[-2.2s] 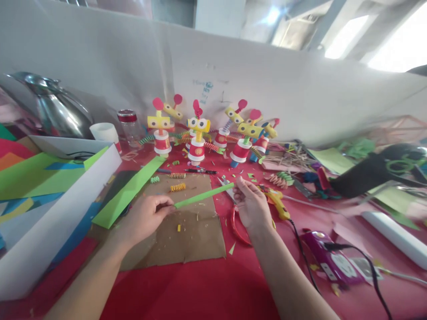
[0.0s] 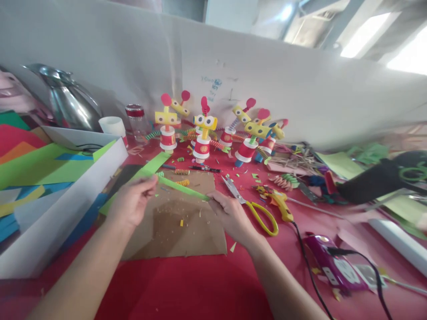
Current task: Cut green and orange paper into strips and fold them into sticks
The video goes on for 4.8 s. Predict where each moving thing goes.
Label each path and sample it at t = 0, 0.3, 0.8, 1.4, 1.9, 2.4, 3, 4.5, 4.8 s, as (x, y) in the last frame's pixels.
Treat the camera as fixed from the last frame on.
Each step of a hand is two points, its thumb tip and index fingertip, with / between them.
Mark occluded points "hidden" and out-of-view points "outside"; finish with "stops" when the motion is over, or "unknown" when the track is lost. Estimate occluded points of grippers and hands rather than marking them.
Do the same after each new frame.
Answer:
thin folded green paper stick: (175, 186) (182, 195) (187, 196) (183, 185) stops
wide green paper strip: (139, 179) (139, 179) (139, 179) (139, 179) (139, 179) (141, 179) (133, 181) (172, 203) (176, 206)
scissors with red and yellow handles: (246, 206) (246, 206) (246, 206) (246, 206) (242, 204) (251, 214) stops
yellow paper coil: (183, 183) (183, 183) (181, 183) (194, 177) stops
left hand: (158, 178)/(153, 180) (134, 165)/(137, 170) (165, 195)/(169, 193) (160, 193)/(164, 193) (158, 191)/(162, 190) (137, 183)/(140, 179) (141, 185)/(139, 184) (171, 208)/(170, 214) (171, 212)/(170, 218)
right hand: (211, 201)/(205, 204) (220, 197)/(211, 197) (188, 187)/(184, 180) (233, 183)/(229, 179) (241, 199)/(241, 194) (208, 211)/(207, 214) (201, 214)/(201, 218) (187, 221)/(185, 224) (223, 196)/(215, 190)

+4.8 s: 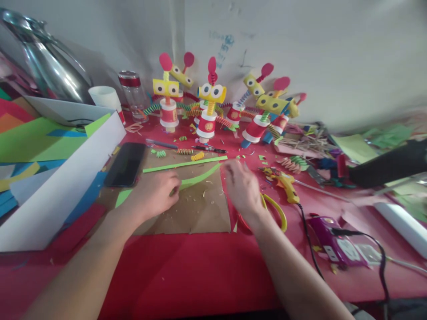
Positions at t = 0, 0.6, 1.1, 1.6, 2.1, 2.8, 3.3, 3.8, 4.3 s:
wide green paper strip: (179, 184) (168, 200) (173, 198) stops
left hand: (173, 192)/(173, 197) (175, 207)/(181, 207) (182, 200)/(177, 206) (181, 199)/(174, 206) (182, 201)/(171, 206) (154, 208)/(151, 213) (131, 209)/(126, 217) (119, 211)/(120, 209) (161, 239)/(155, 209)
right hand: (228, 176)/(220, 170) (201, 200)/(198, 202) (212, 195)/(213, 198) (211, 196)/(217, 195) (224, 194)/(221, 195) (183, 223)/(179, 205) (183, 222)/(176, 206) stops

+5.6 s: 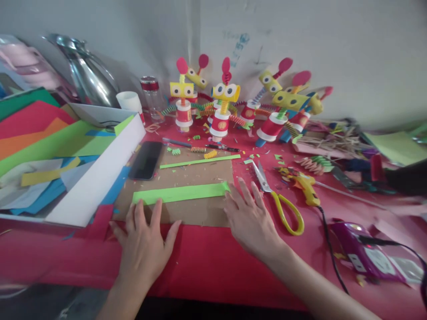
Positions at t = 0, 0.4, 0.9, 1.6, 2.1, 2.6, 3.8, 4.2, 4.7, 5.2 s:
wide green paper strip: (181, 193) (183, 192) (183, 193) (189, 187) (180, 201) (175, 196) (180, 195) (178, 195) (174, 194) (173, 195)
left hand: (173, 220)/(160, 200) (170, 221)/(166, 202) (173, 221)/(148, 202) (190, 251)/(190, 231) (180, 203)/(183, 196) (192, 202)/(196, 197) (190, 193)/(184, 198) (189, 194)/(197, 186) (192, 203)/(211, 197) (197, 203)/(212, 195)
right hand: (227, 209)/(225, 196) (184, 217)/(183, 197) (231, 193)/(229, 195) (232, 201)/(221, 180) (210, 228)/(209, 197) (210, 201)/(206, 202) (225, 193)/(220, 195) (224, 192)/(217, 188) (233, 198)/(217, 191) (212, 208)/(214, 188)

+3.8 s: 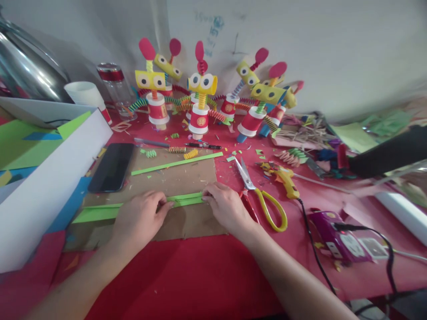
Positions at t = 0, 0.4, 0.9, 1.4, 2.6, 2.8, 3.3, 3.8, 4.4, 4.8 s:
wide green paper strip: (157, 204) (155, 205) (149, 205) (148, 206) (158, 205) stops
left hand: (169, 201)/(163, 207) (167, 202)/(177, 191) (172, 213)/(193, 203) (178, 211)/(195, 200) (150, 208)/(142, 215) (134, 212)/(124, 222) (98, 224)/(98, 224) (88, 237)/(122, 208) (132, 248)/(120, 212) (129, 249)/(116, 213)
right hand: (208, 196)/(203, 199) (207, 195)/(200, 191) (216, 202)/(200, 195) (194, 216)/(196, 192) (182, 221)/(171, 203) (183, 220)/(172, 203) (183, 220)/(172, 203) (183, 220)/(172, 203) (181, 220)/(177, 196) (190, 214)/(194, 187)

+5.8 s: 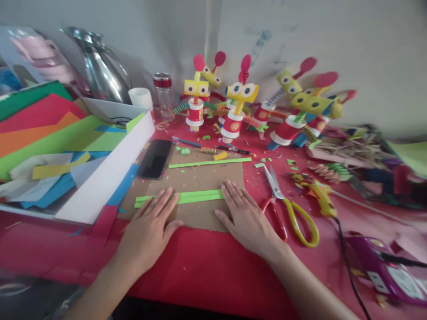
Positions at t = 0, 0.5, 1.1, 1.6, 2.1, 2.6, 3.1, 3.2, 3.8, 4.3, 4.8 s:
wide green paper strip: (189, 196) (185, 197) (185, 197) (185, 197) (182, 199) (183, 199) (183, 199) (182, 201) (175, 199) (177, 200) (180, 199)
yellow hot glue gun: (322, 196) (322, 196) (322, 196) (322, 196) (322, 196) (322, 196) (322, 196) (322, 196) (322, 196) (327, 195) (268, 185)
left hand: (181, 221)/(181, 194) (218, 196)/(218, 198) (219, 195)/(220, 194) (219, 195)/(223, 193) (221, 200)/(224, 201) (219, 200)/(223, 202) (217, 200)/(223, 195) (216, 197)/(220, 193) (204, 188)/(212, 182) (204, 184)/(207, 178) (204, 185)/(208, 182)
right hand: (218, 210)/(223, 187) (219, 212)/(223, 186) (247, 187)/(240, 186) (243, 191)/(236, 193) (247, 195)/(236, 196) (254, 198)/(239, 198) (250, 194)/(239, 194) (242, 195)/(230, 189) (272, 184)/(270, 194) (318, 195)/(324, 195) (259, 193)/(260, 187)

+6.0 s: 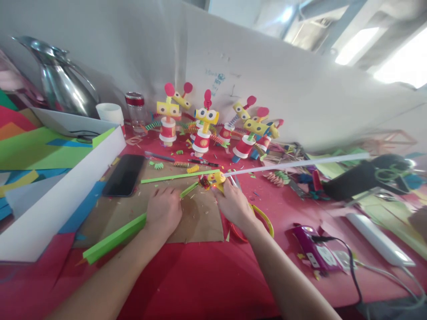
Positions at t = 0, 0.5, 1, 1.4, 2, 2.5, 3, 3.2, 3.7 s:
wide green paper strip: (151, 216) (151, 217) (151, 216) (149, 214) (177, 213) (160, 214) (164, 211) (166, 215) (156, 201)
yellow hot glue gun: (217, 180) (214, 183) (257, 183) (263, 191) (265, 197) stops
left hand: (177, 198)/(179, 196) (177, 198)/(180, 196) (179, 197)/(182, 202) (177, 194)/(182, 197) (196, 196)/(194, 201) (187, 200)/(190, 202) stops
right hand: (215, 188)/(218, 186) (212, 191)/(215, 188) (249, 183)/(248, 192) (252, 187)/(251, 185) (203, 188)/(203, 187) (215, 183)/(217, 182) (194, 197)/(195, 193) (195, 197)/(195, 196) (208, 193)/(205, 191)

